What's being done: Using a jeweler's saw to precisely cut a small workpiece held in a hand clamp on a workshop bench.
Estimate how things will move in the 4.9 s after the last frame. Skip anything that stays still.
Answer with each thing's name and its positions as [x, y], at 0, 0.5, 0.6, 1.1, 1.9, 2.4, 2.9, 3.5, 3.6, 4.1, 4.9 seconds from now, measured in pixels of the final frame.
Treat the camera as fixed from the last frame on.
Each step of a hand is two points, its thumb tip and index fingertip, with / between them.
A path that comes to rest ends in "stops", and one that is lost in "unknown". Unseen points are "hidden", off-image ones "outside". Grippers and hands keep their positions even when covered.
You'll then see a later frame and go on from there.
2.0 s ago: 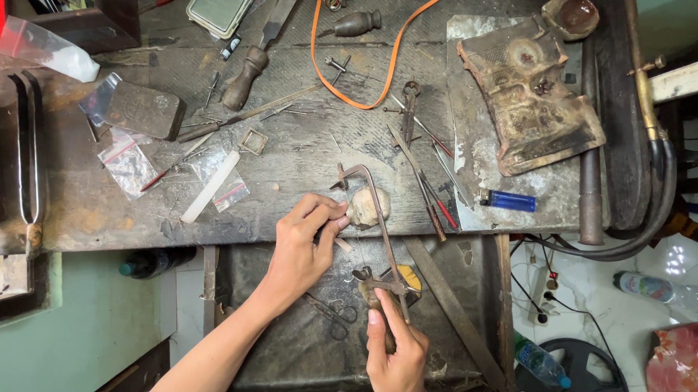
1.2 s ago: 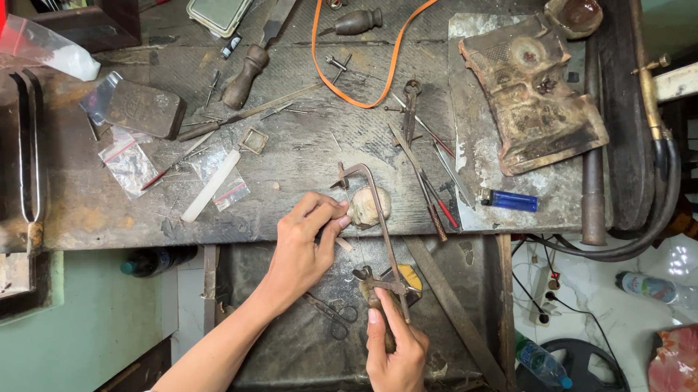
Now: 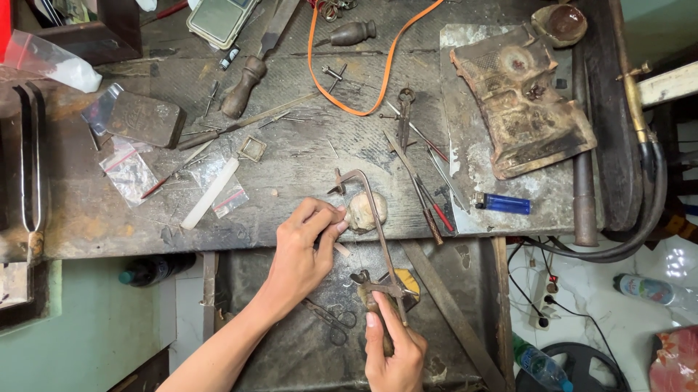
jeweler's saw with wooden handle: [388, 258] [388, 257] [388, 257] [387, 258] [386, 247] [391, 261] [385, 239] [391, 252] [391, 259] [385, 242] [389, 263]
right hand: [372, 319]/[375, 294] [372, 318]/[375, 295] [373, 319]/[376, 294] [372, 318]/[375, 295] [370, 309]/[375, 282] [383, 328]/[384, 300] [372, 304]/[374, 274] [376, 318]/[379, 288] [379, 325]/[381, 295] [372, 306]/[374, 277] [373, 328]/[378, 300]

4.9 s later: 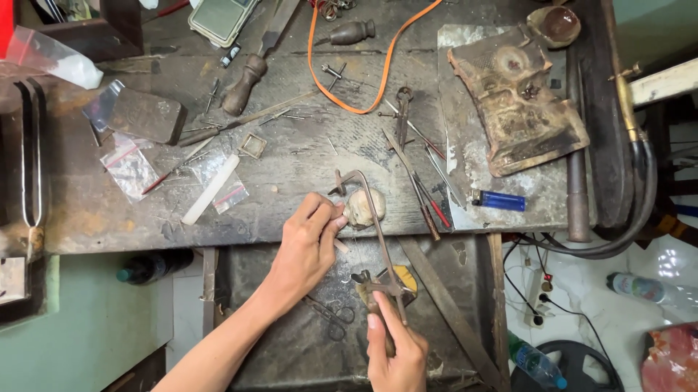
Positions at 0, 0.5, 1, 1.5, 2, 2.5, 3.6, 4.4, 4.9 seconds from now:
jeweler's saw with wooden handle: [387, 258] [382, 243] [389, 262] [385, 254] [382, 241] [384, 256] [413, 253] [440, 254] [443, 256]
silver ring workpiece: [346, 212] [346, 213] [346, 213] [346, 214] [346, 212] [345, 213] [346, 212] [341, 213] [318, 210]
left hand: [339, 216]/[336, 227] [340, 215]/[336, 227] [340, 216]/[344, 213] [340, 218]/[341, 219] [339, 216]/[337, 225] [339, 216]/[337, 223] [342, 218]/[339, 218] [337, 221]/[336, 201] [327, 248]/[326, 239]
right hand: [371, 322]/[377, 294] [366, 307]/[371, 279] [370, 323]/[376, 297] [369, 317]/[374, 290] [367, 305]/[372, 278] [368, 318]/[376, 292] [388, 318]/[395, 294] [402, 313]/[412, 292] [404, 313]/[415, 293]

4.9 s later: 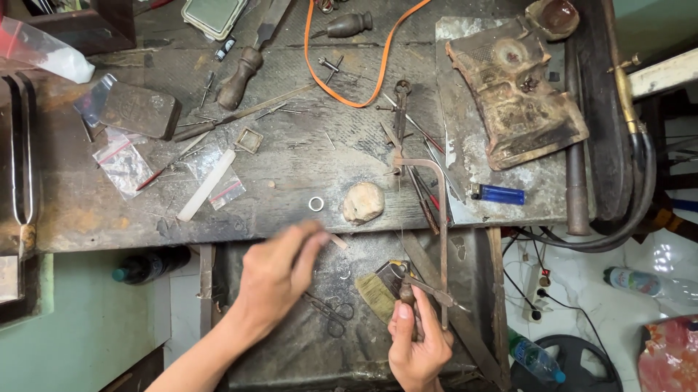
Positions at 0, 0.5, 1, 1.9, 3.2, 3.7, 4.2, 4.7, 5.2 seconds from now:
jeweler's saw with wooden handle: [443, 250] [442, 249] [435, 250] [392, 262] [432, 239] [427, 237] [388, 224] [377, 215] [377, 217]
white wax stick: [206, 185] [206, 185] [214, 179] [290, 222] [212, 187] stops
silver ring workpiece: [316, 204] [316, 204] [316, 204] [316, 204] [343, 205] stops
left hand: [326, 242]/[325, 233] [276, 222]/[269, 198] [205, 191]/[204, 180] [279, 229]/[291, 207] [342, 213]/[343, 187] [345, 216]/[344, 192] [341, 211]/[346, 205] [339, 210]/[343, 207] [335, 209]/[343, 211]
right hand: [404, 308]/[415, 288] [403, 309]/[414, 289] [396, 310]/[408, 290] [374, 323]/[379, 302] [398, 306]/[415, 273] [395, 308]/[412, 279] [374, 287]/[377, 260] [366, 274]/[366, 250] [362, 278]/[365, 252]

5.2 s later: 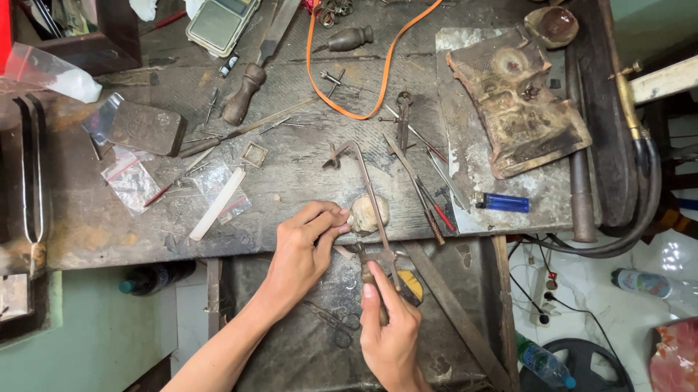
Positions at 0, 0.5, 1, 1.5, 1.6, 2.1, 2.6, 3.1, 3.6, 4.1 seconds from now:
jeweler's saw with wooden handle: [381, 229] [388, 255] [383, 239] [390, 231] [386, 230] [380, 229] [386, 247] [386, 255] [383, 236] [388, 248]
right hand: [367, 291]/[370, 264] [376, 319]/[377, 291] [369, 303]/[370, 272] [375, 296]/[378, 269] [372, 292]/[373, 266] [365, 293]/[368, 266] [369, 312]/[371, 284] [371, 322]/[375, 292] [367, 300]/[370, 272] [372, 313]/[375, 284]

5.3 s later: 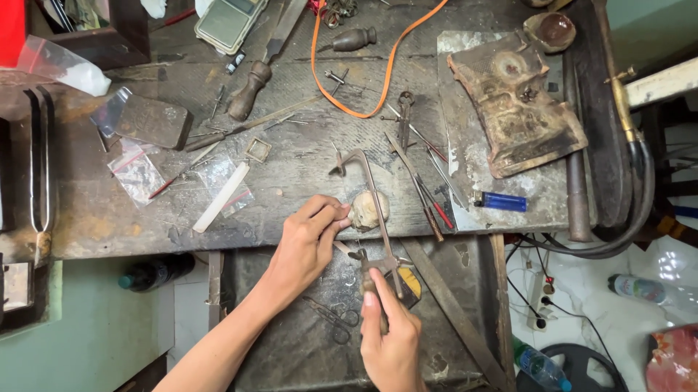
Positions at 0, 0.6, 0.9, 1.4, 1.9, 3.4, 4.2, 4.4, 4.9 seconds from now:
jeweler's saw with wooden handle: [385, 237] [383, 239] [386, 247] [393, 266] [386, 243] [385, 241] [390, 259] [388, 255] [384, 259]
right hand: [369, 300]/[372, 270] [367, 301]/[372, 272] [370, 309]/[374, 280] [373, 327]/[378, 299] [369, 308]/[372, 278] [369, 306]/[373, 276] [373, 322]/[379, 295] [370, 317]/[375, 290] [369, 323]/[375, 295]

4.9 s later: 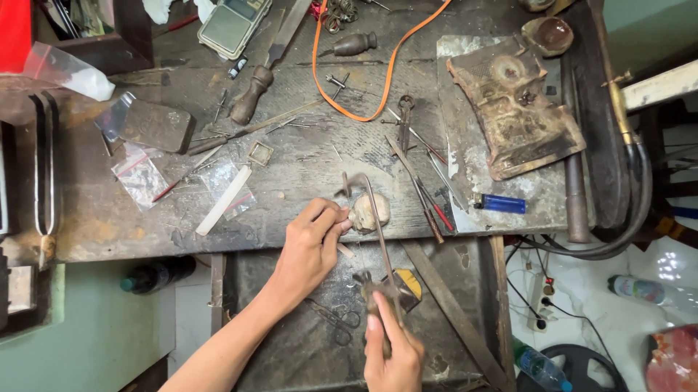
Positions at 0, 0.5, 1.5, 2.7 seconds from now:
jeweler's saw with wooden handle: [385, 260] [385, 240] [383, 266] [439, 252]
right hand: [371, 324]/[377, 296] [367, 302]/[372, 274] [366, 322]/[371, 298] [408, 313]/[416, 292]

